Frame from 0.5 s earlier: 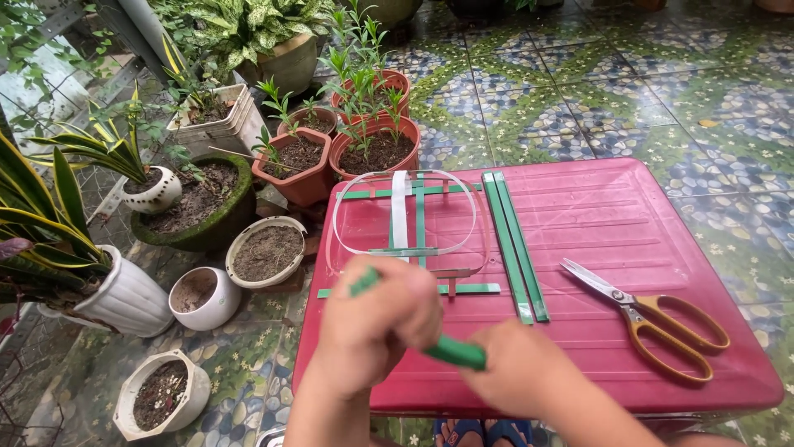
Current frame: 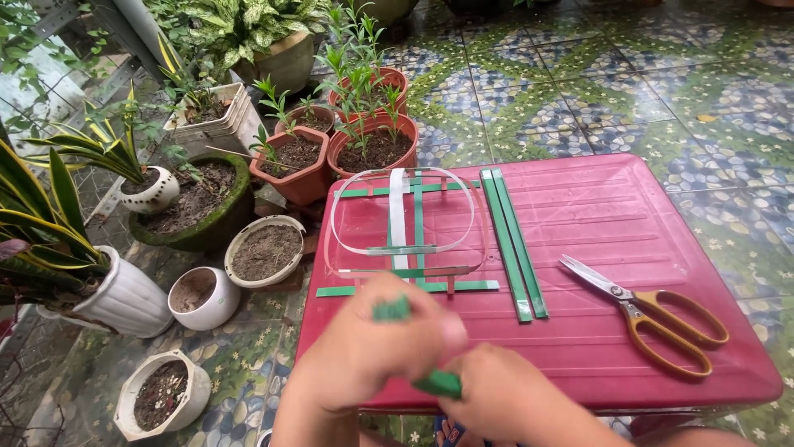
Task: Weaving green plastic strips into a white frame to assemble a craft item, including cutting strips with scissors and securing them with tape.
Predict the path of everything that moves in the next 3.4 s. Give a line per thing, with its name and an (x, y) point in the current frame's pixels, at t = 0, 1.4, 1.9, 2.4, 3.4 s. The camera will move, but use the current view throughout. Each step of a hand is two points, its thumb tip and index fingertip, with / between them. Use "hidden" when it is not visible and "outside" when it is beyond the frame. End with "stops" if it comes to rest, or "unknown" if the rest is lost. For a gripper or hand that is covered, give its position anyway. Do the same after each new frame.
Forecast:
bundle of thin green plastic strips: (418, 354) (427, 361) (442, 270) (472, 255) (559, 261)
scissors with orange-brown handles: (641, 312) (641, 312) (641, 312) (641, 312) (696, 292)
left hand: (448, 323)/(412, 360) (466, 345)/(466, 350) (446, 237)/(436, 234) (491, 260)/(497, 251) (569, 240)/(573, 237)
right hand: (451, 392)/(474, 394) (445, 390)/(453, 388) (466, 329)/(512, 338) (481, 323)/(495, 345) (667, 307)/(700, 320)

